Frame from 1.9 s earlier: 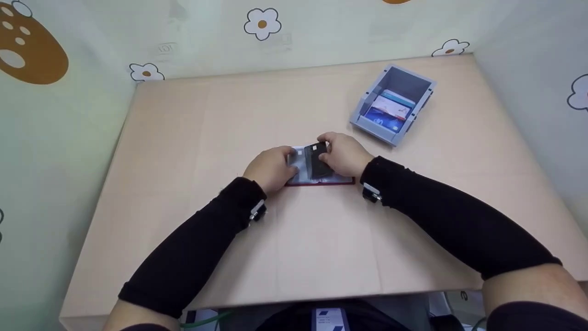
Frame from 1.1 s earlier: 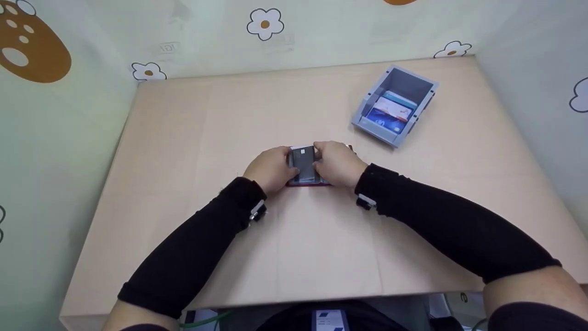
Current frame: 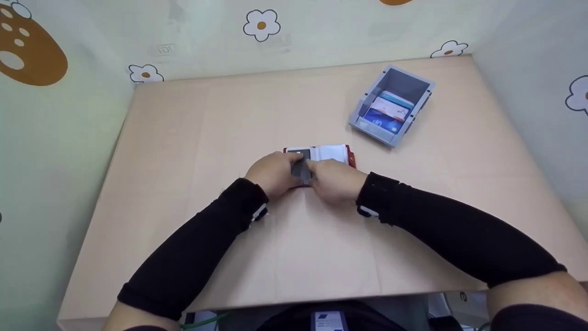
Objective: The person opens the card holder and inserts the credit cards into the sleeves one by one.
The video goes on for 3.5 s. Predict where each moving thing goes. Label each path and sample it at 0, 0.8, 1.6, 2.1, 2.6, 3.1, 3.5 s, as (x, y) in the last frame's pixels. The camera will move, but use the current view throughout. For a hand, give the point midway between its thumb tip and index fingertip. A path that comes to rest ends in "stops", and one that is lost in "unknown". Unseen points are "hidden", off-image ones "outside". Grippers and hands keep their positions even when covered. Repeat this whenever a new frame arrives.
blue credit card: (381, 120) (381, 120) (377, 116) (378, 115) (377, 112) (384, 101) (364, 100)
right hand: (304, 180) (388, 119) (391, 121) (391, 120) (389, 110) (389, 101) (370, 102)

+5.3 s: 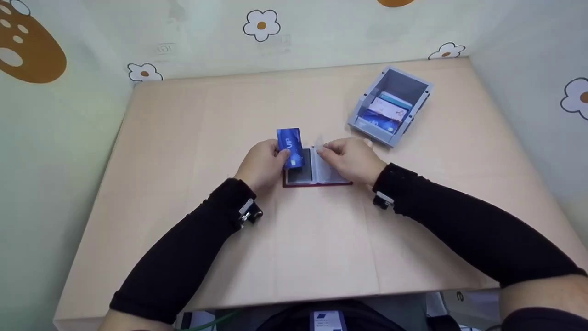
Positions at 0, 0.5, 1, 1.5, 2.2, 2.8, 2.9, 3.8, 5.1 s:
blue credit card: (290, 148) (284, 136) (305, 146) (324, 148) (323, 159) (320, 163) (319, 165) (322, 161) (314, 164)
left hand: (285, 155) (279, 144) (299, 154) (296, 168) stops
right hand: (314, 158) (305, 169) (311, 151) (328, 153) (327, 161) (324, 165) (324, 167) (328, 161) (318, 163)

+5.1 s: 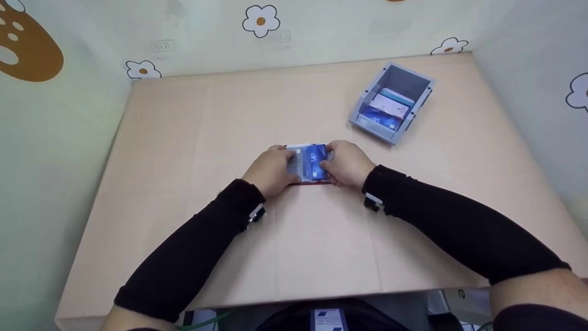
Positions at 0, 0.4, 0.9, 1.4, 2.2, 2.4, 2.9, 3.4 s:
red card holder: (315, 167) (316, 164) (317, 163) (325, 160) (335, 159) stops
blue credit card: (315, 162) (299, 163) (301, 160) (312, 155) hidden hidden hidden hidden
left hand: (294, 169) (291, 163) (286, 149) (302, 143) (329, 167) (330, 171) stops
right hand: (318, 161) (309, 172) (314, 172) (349, 156) (353, 154) (349, 155) (340, 162) (341, 163)

